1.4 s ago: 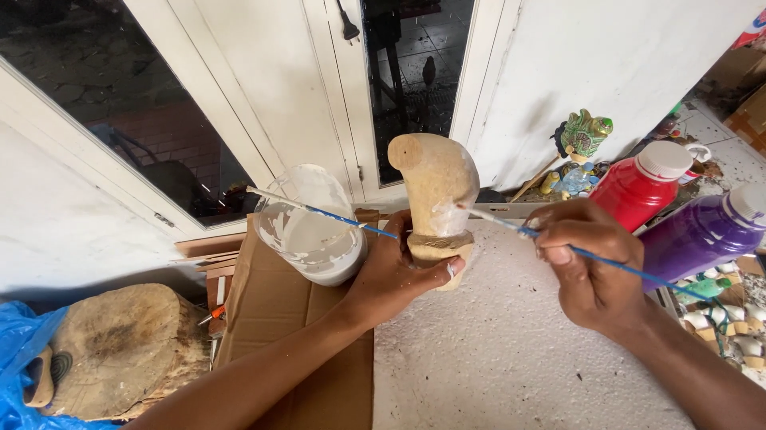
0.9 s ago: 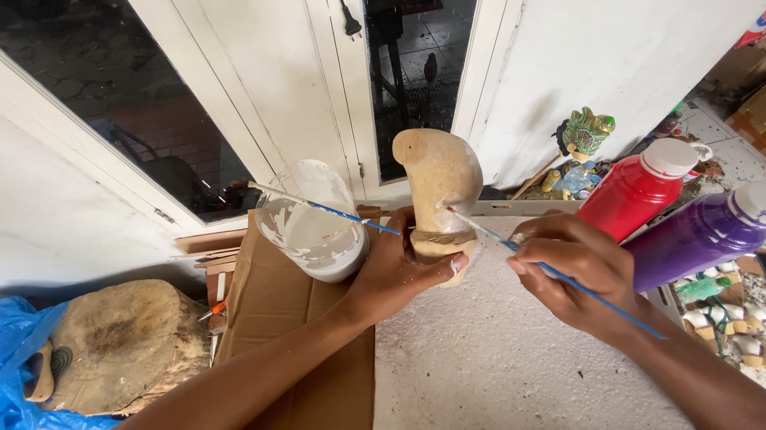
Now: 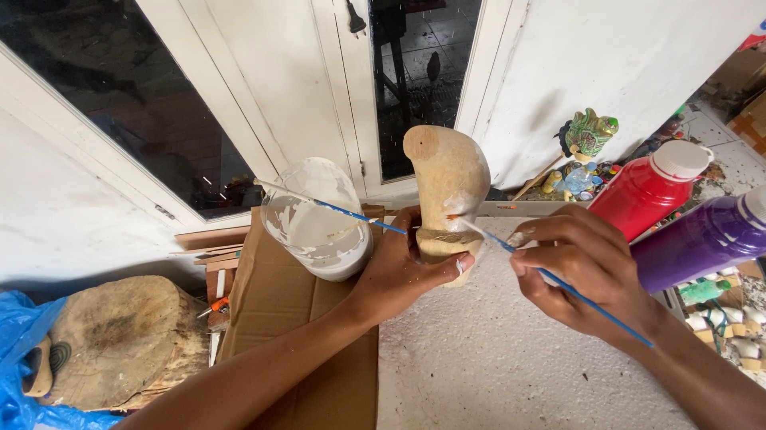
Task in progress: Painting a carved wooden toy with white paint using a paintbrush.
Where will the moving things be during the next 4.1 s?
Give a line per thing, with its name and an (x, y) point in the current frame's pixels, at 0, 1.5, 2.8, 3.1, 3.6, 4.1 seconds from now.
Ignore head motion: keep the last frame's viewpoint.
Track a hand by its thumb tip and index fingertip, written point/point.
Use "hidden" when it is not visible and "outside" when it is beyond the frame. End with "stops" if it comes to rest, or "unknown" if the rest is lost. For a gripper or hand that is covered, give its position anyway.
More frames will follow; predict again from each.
carved wooden toy: (448, 201) (446, 202) (447, 206) (450, 207) (447, 226) (437, 231)
blue-handled paintbrush: (549, 276) (576, 247) (595, 260) (579, 262) (609, 292) (589, 272)
left hand: (468, 259)/(445, 216) (468, 257)/(451, 218) (469, 261)/(453, 221) (470, 263)/(445, 216) (467, 286)/(449, 246) (450, 280)/(450, 242)
right hand: (518, 266)/(519, 257) (536, 225)/(540, 228) (550, 237)/(553, 241) (538, 249)/(542, 249) (568, 267)/(574, 272) (548, 253)/(546, 265)

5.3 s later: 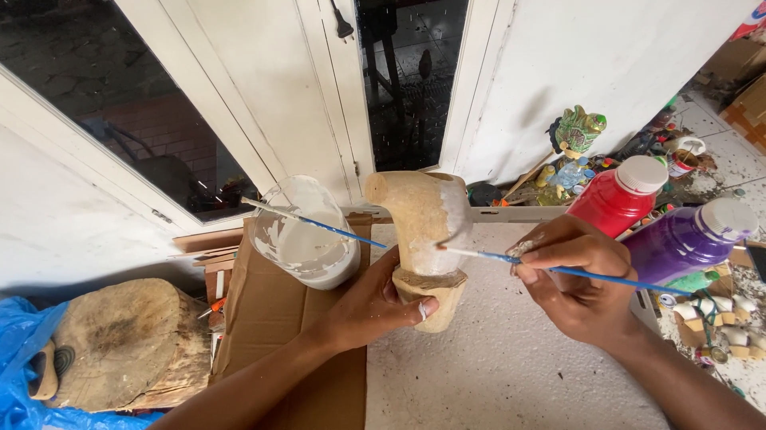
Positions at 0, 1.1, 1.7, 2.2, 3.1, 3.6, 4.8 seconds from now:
blue-handled paintbrush: (563, 270) (570, 269) (540, 268) (571, 271) (455, 163) (329, 167) (561, 189)
right hand: (522, 266)/(529, 257) (527, 251)/(537, 253) (514, 262)/(512, 259) (535, 248)/(534, 255) (413, 173)/(415, 163) (322, 189)/(323, 192) (546, 177)/(551, 173)

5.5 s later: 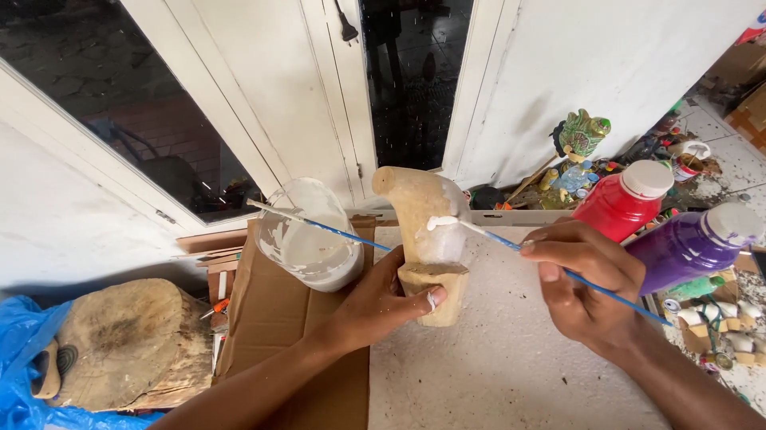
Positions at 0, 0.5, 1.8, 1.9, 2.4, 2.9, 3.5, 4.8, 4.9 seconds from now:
blue-handled paintbrush: (557, 269) (559, 261) (529, 260) (512, 272) (521, 272) (530, 246) (563, 237) (552, 238) (560, 237)
right hand: (553, 273)/(527, 252) (555, 253)/(529, 241) (484, 261)/(474, 250) (483, 267)/(466, 257) (490, 263)/(476, 252) (501, 238)/(492, 230) (525, 223)/(515, 217) (521, 224)/(514, 222) (525, 221)/(515, 215)

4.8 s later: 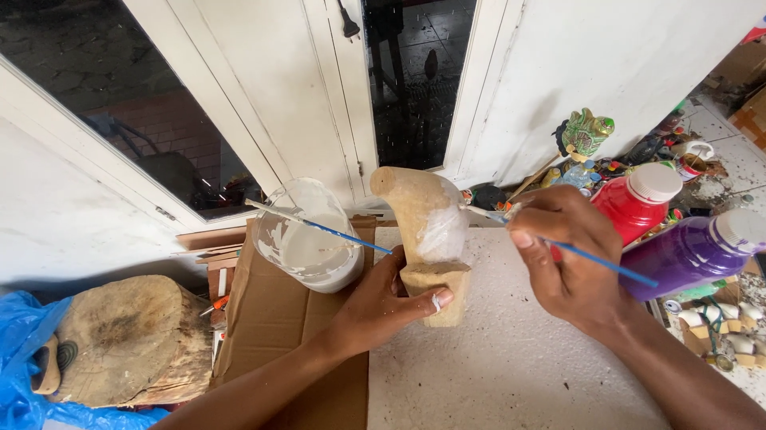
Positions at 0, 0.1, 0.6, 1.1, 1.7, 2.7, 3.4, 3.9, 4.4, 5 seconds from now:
blue-handled paintbrush: (558, 244) (566, 242) (561, 231) (573, 265) (569, 248) (577, 215) (579, 213) (565, 250) (572, 235) (570, 218)
right hand: (526, 229)/(519, 226) (530, 225)/(520, 219) (526, 222)/(517, 218) (524, 242)/(518, 249) (528, 235)/(522, 230) (542, 203)/(532, 195) (544, 200)/(531, 189) (529, 229)/(518, 227) (533, 218)/(526, 213) (533, 206)/(526, 199)

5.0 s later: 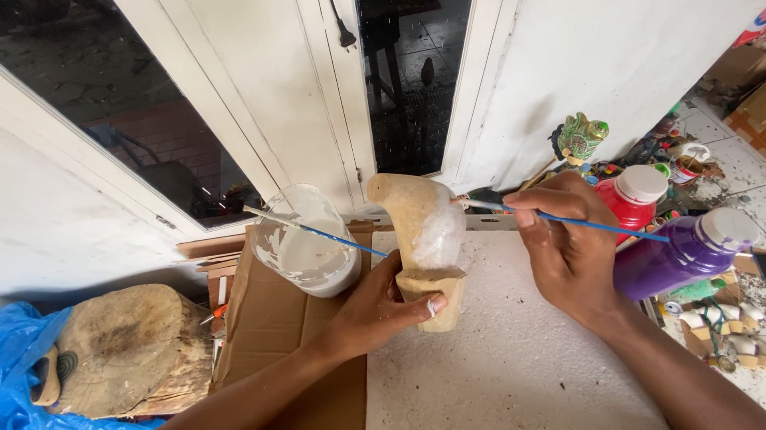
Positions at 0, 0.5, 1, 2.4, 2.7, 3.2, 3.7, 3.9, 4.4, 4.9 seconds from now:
blue-handled paintbrush: (558, 219) (623, 239) (599, 220) (553, 277) (576, 235) (567, 244) (566, 253) (573, 255) (537, 285) (579, 256)
right hand: (522, 207)/(516, 201) (581, 227)/(576, 216) (558, 203)/(555, 200) (512, 263)/(503, 254) (540, 217)/(535, 210) (530, 228)/(523, 223) (527, 245)/(524, 236) (536, 243)/(530, 234) (496, 278)/(494, 267) (536, 246)/(541, 232)

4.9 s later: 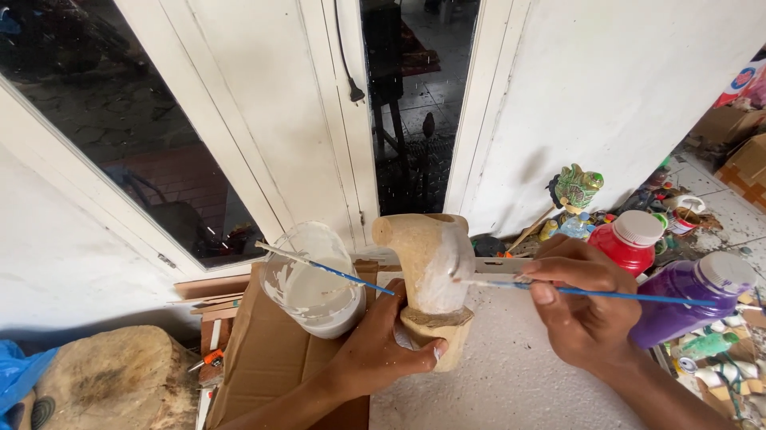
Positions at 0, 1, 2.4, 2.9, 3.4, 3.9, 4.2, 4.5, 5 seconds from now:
blue-handled paintbrush: (583, 293) (578, 245) (576, 257) (575, 263) (572, 258) (566, 260) (583, 270) (563, 295) (524, 323)
right hand: (539, 283)/(544, 270) (546, 238)/(531, 230) (541, 246)/(528, 240) (537, 248)/(525, 249) (537, 246)/(521, 241) (532, 249)/(516, 241) (548, 254)/(535, 246) (523, 280)/(513, 269) (497, 315)/(477, 297)

